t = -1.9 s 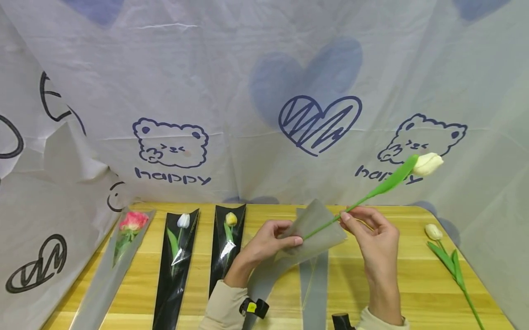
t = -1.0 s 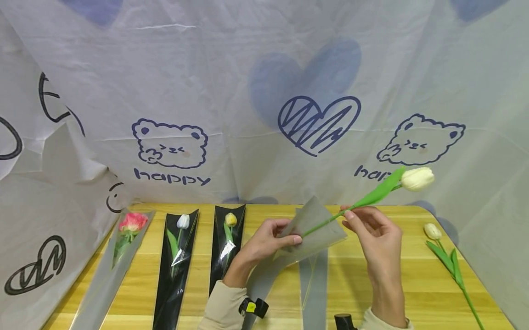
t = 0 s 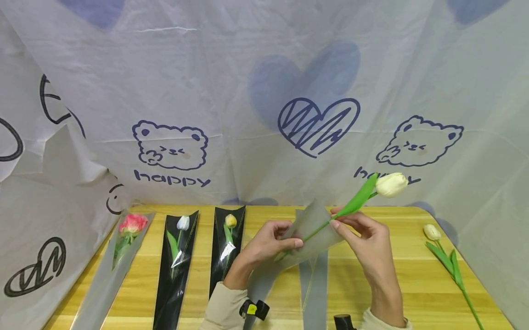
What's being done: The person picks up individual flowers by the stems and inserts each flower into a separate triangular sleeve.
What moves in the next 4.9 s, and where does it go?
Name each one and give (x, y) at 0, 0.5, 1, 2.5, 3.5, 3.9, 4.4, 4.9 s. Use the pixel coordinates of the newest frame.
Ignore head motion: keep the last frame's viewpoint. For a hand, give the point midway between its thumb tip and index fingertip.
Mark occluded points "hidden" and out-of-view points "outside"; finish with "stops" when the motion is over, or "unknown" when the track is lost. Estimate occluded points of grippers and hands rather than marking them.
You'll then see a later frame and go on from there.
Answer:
white tulip with green stem: (341, 214) (337, 220) (335, 216) (312, 232) (319, 230) (314, 218) (321, 222) (305, 214)
translucent gray triangular sleeve: (285, 255) (288, 254) (285, 253) (290, 258) (295, 252) (293, 245) (302, 253) (296, 251)
left hand: (299, 235) (301, 238) (296, 235) (305, 237) (301, 234) (299, 225) (299, 218) (288, 213)
right hand: (328, 217) (323, 223) (351, 207) (334, 213) (350, 213) (350, 208) (337, 207) (319, 208)

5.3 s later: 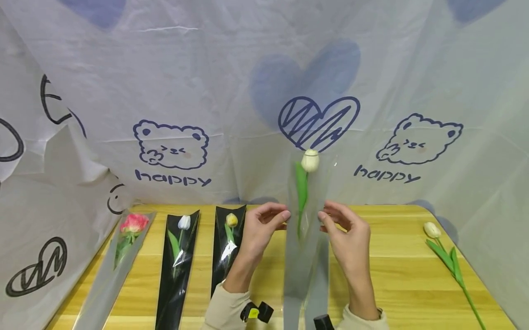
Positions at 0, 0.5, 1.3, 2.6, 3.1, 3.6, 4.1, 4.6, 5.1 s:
white tulip with green stem: (302, 209) (300, 215) (276, 239) (270, 243) stops
translucent gray triangular sleeve: (301, 246) (305, 248) (283, 272) (274, 255) stops
white tulip with green stem: (459, 280) (459, 280) (459, 280) hidden (451, 274) (460, 246) (451, 224) (444, 214) (440, 210)
translucent gray triangular sleeve: (320, 280) (320, 280) (320, 280) (320, 272) (313, 271) (313, 264) (313, 271) stops
left hand: (286, 210) (289, 213) (270, 237) (316, 243) (317, 238) (313, 233) (312, 227) (315, 230) (317, 235)
right hand: (318, 207) (317, 206) (400, 222) unknown

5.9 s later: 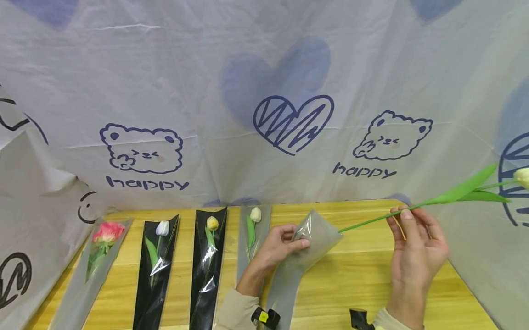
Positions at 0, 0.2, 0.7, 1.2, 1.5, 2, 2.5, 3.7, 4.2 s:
white tulip with green stem: (430, 203) (418, 200) (381, 195) (359, 197) (350, 203) (345, 211) (347, 218) (329, 239) (322, 243)
translucent gray triangular sleeve: (288, 273) (288, 273) (290, 274) (292, 273) (292, 272) (290, 272) (285, 272) (293, 268) (298, 267)
left hand: (304, 237) (305, 237) (306, 237) (307, 235) (307, 234) (308, 235) (303, 238) (312, 241) (315, 235)
right hand: (396, 207) (387, 206) (358, 204) (340, 210) (332, 215) (329, 219) (395, 208) (361, 208) (344, 214)

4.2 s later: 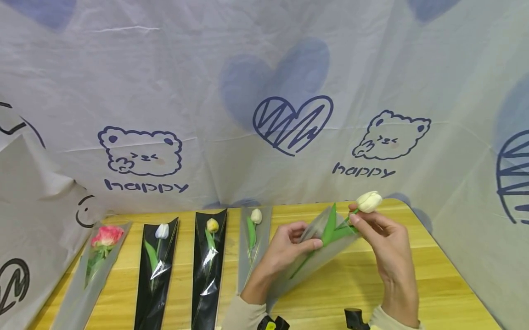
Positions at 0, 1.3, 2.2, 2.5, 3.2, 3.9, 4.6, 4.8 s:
white tulip with green stem: (323, 244) (326, 245) (320, 217) (319, 217) (301, 227) (302, 231) (299, 236) (306, 239)
translucent gray triangular sleeve: (299, 268) (312, 254) (304, 250) (317, 246) (304, 258) (307, 264) (302, 264) (303, 265)
left hand: (316, 236) (309, 247) (310, 228) (301, 218) (279, 199) (283, 207) (278, 208) (283, 212)
right hand: (345, 214) (369, 220) (337, 211) (338, 213) (318, 219) (315, 219) (339, 210) (341, 218)

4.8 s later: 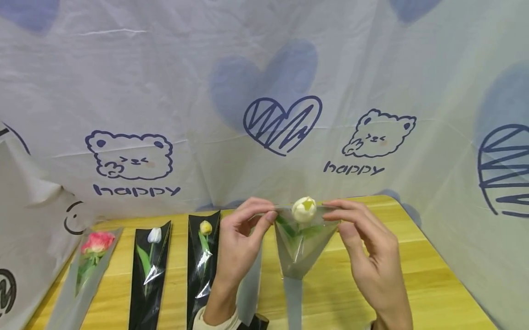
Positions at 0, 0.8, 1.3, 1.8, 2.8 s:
white tulip with green stem: (298, 237) (295, 235) (286, 233) (295, 237) hidden
right hand: (331, 215) (328, 213) (310, 223) (318, 211) unknown

